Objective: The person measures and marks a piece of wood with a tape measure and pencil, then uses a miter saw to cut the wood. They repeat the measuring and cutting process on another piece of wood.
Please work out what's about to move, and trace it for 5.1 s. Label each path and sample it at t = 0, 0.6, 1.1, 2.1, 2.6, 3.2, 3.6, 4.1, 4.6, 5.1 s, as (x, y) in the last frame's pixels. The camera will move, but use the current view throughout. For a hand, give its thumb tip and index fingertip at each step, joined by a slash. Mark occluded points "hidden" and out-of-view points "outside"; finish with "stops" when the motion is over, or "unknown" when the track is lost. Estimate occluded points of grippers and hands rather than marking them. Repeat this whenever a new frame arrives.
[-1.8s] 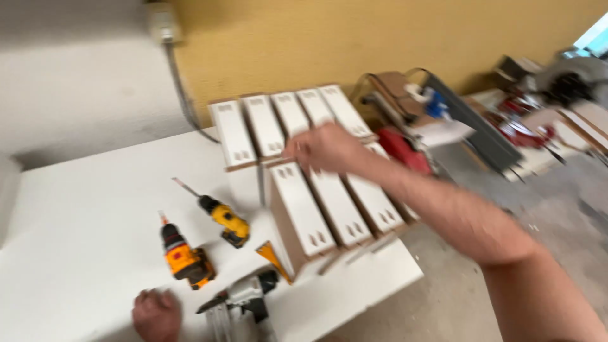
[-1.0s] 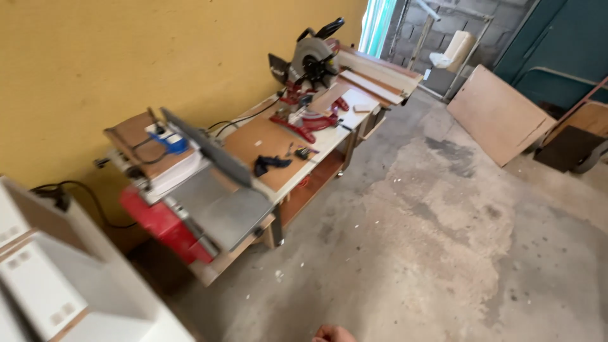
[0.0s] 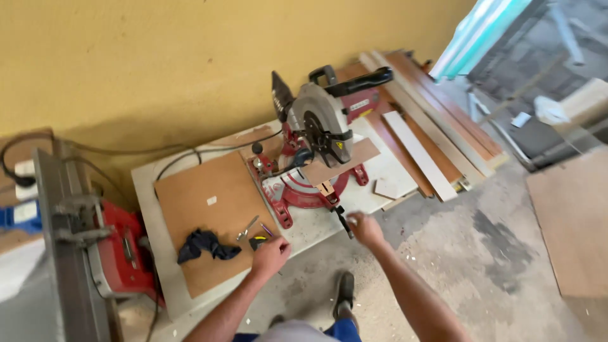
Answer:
red and grey miter saw: (321, 125) (321, 125) (321, 125) (330, 128) (335, 153) (334, 148) (335, 152) (333, 153) (331, 147) (330, 111)
long brown MDF strip: (342, 161) (347, 157) (350, 153) (324, 165) (314, 166) (315, 162) (313, 159) (307, 152) (333, 138) (364, 122)
left hand: (290, 247)/(285, 249) (305, 212)/(302, 213) (319, 189)/(312, 173) (320, 186)/(312, 174) (319, 186)/(312, 176) (319, 187)/(311, 175) (317, 186)/(311, 175) (318, 183)/(310, 170) (315, 184)/(309, 172) (308, 191)/(303, 180)
right hand: (347, 222)/(345, 218) (344, 177)/(339, 167) (346, 173)/(341, 168) (367, 125)/(362, 113) (378, 178)/(373, 164) (379, 164)/(373, 151) (379, 174)/(373, 163) (371, 177)/(375, 170) (372, 165)/(366, 150) (368, 91)/(364, 68)

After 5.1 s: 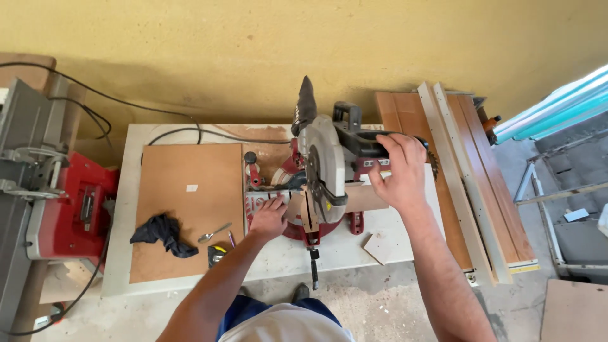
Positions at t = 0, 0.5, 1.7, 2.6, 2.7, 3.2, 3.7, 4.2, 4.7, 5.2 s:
long brown MDF strip: (353, 199) (356, 198) (405, 215) stops
small brown MDF piece: (294, 206) (294, 207) (305, 241) (276, 250) (277, 248) (257, 213) stops
black and yellow tape measure: (218, 255) (218, 255) (218, 255) (218, 255) (218, 255) (218, 255) (218, 255) (218, 255) (209, 256) (183, 253)
purple pencil: (232, 239) (232, 239) (232, 239) (232, 239) (232, 239) (232, 239) (232, 239) (232, 239) (232, 239) (232, 260)
left hand: (288, 220)/(287, 206) (292, 223)/(283, 214) (304, 240)/(301, 237) (274, 247)/(269, 235) (267, 240)/(264, 232) (247, 210)/(244, 213) (228, 234)/(227, 238) (218, 274)/(211, 275) (222, 259)/(206, 251) (183, 243)/(181, 240)
right hand: (376, 163)/(378, 138) (375, 205)/(374, 203) (366, 240)/(365, 242) (287, 257)/(288, 253) (289, 252)/(290, 251) (349, 254)/(352, 259) (371, 253)/(382, 239) (322, 254)/(325, 257) (232, 255)/(230, 251) (224, 263)/(225, 262)

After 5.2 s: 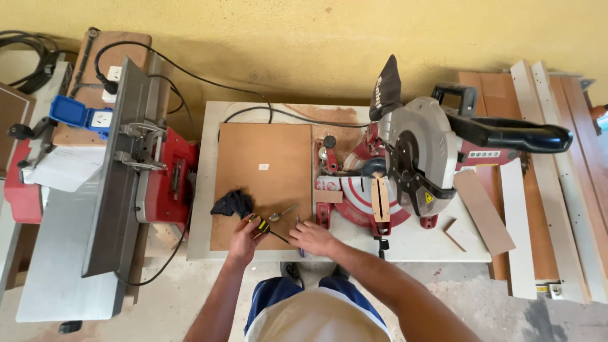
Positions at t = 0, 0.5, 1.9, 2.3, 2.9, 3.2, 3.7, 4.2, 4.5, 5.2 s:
black and yellow tape measure: (259, 226) (260, 222) (360, 192) (359, 189) (365, 184) stops
purple pencil: (300, 237) (309, 242) (356, 199) (353, 196) (353, 194) (343, 204) (348, 186) (350, 193) (346, 192) (346, 188)
left hand: (259, 217)/(257, 214) (272, 222)/(256, 208) (319, 190)/(314, 182) (315, 191)/(312, 182) (316, 189)/(311, 183) (317, 189)/(313, 181) (319, 189)/(316, 183) stops
right hand: (294, 240)/(295, 238) (309, 247)/(307, 236) (360, 201)/(352, 190) (361, 197)/(351, 186) (360, 189)/(356, 187) (346, 191)/(343, 191) (328, 185)/(327, 185) (332, 188)/(328, 186) stops

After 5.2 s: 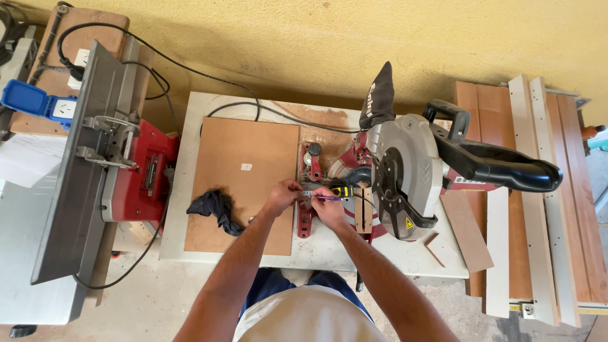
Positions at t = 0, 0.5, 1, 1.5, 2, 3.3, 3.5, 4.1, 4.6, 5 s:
red and grey miter saw: (405, 175) (405, 175) (405, 175) (405, 175) (405, 175) (403, 186) (400, 198) (394, 208) stops
small brown MDF piece: (305, 199) (307, 197) (308, 193) (308, 193) (308, 193) (355, 196) stops
black and yellow tape measure: (342, 192) (343, 191) (317, 214) (270, 239) hidden (258, 238) stops
purple pencil: (330, 198) (335, 208) (326, 234) (282, 238) hidden (289, 226) stops
left hand: (303, 194)/(302, 190) (302, 193)/(301, 190) (293, 199)/(291, 193) (273, 252)/(268, 224) (275, 226)/(277, 217) (357, 200)/(357, 197) (360, 200)/(358, 197) (357, 201)/(359, 194) stops
right hand: (311, 199)/(311, 196) (323, 195)/(319, 191) (314, 220)/(316, 211) (268, 234)/(274, 225) (284, 239)/(281, 232) (463, 217)/(466, 199) (437, 257)/(445, 234) (416, 263)/(425, 256) (414, 264)/(423, 255) (423, 264)/(431, 253)

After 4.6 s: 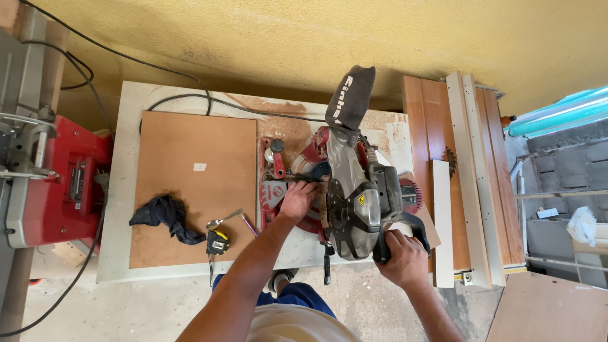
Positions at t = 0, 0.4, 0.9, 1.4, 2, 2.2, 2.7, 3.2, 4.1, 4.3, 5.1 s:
red and grey miter saw: (353, 198) (356, 196) (356, 196) (355, 198) (351, 196) (350, 196) (367, 177) (314, 128) (314, 128) hidden hidden
small brown MDF piece: (318, 188) (320, 188) (321, 189) (320, 189) (318, 188) (318, 188) (317, 195) (287, 237) outside outside outside
left hand: (318, 194)/(320, 188) (316, 194)/(320, 188) (318, 193)/(319, 189) (317, 194)/(319, 189) (312, 195)/(318, 189) (310, 194)/(318, 188) (317, 201)/(313, 201) (292, 247)/(284, 234) outside outside outside
right hand: (379, 252)/(386, 243) (386, 251)/(394, 240) (389, 248)/(396, 241) (385, 248)/(392, 247) (376, 250)/(384, 249) (372, 250)/(379, 249) (433, 200)/(447, 180) (448, 196)/(469, 176) outside outside outside

